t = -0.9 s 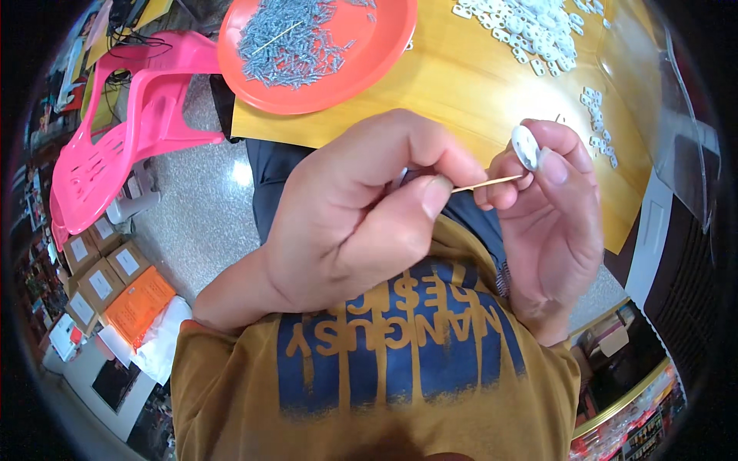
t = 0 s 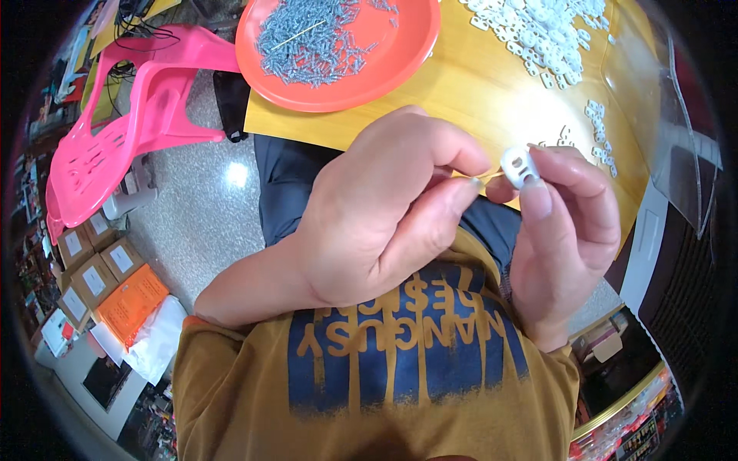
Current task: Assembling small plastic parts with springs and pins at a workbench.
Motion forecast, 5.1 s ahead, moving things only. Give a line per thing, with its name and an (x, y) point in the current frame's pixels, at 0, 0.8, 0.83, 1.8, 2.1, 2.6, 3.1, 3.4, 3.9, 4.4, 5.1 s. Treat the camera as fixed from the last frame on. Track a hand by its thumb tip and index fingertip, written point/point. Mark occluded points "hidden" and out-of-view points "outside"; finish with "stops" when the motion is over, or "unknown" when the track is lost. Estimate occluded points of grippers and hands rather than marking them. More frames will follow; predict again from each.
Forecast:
wooden toothpick: (485, 176) (485, 198) (485, 197) (452, 171) (447, 164) (457, 176) (463, 180) (465, 185) (458, 136) (287, 136) (361, 110)
white plastic cord lock: (519, 167) (512, 183) (513, 183) (495, 152) (491, 153) (487, 164) (486, 176) (484, 190) (488, 143) (568, 169) (483, 113)
left hand: (453, 189)/(471, 171) (453, 208)/(466, 188) (453, 207)/(465, 189) (422, 183)/(426, 170) (419, 175)/(424, 165) (431, 182)/(430, 176) (446, 188)/(449, 178) (446, 190)/(455, 174) (424, 149)/(431, 135) (271, 152)/(276, 146) (418, 155)/(421, 142)
right hand: (535, 193)/(536, 150) (521, 211)/(526, 169) (522, 213)/(527, 170) (523, 159)/(495, 129) (523, 150)/(488, 127) (519, 153)/(488, 140) (518, 164)/(494, 156) (512, 176)/(490, 161) (515, 130)/(498, 116) (588, 172)/(581, 155) (493, 123)/(499, 107)

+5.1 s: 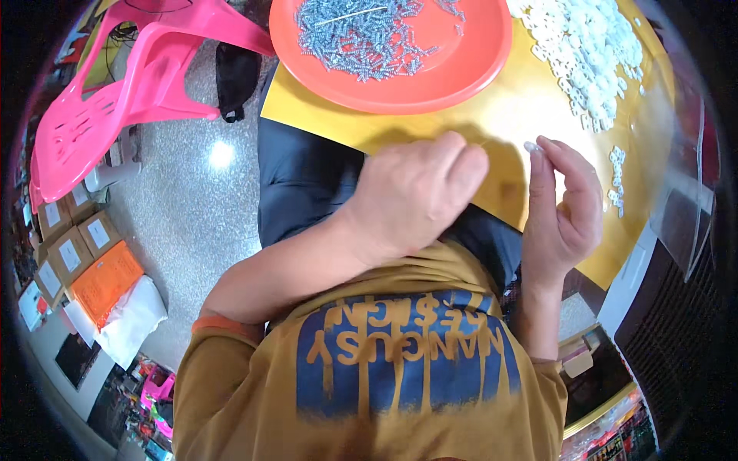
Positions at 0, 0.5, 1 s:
wooden toothpick: (415, 119) (475, 116) (457, 118)
white plastic cord lock: (533, 148) (520, 106) (441, 32)
left hand: (456, 175)/(464, 164) (476, 177)/(486, 151) (386, 208)/(417, 186)
right hand: (540, 158)/(551, 146) (528, 126)/(528, 108) (469, 37)/(458, 23)

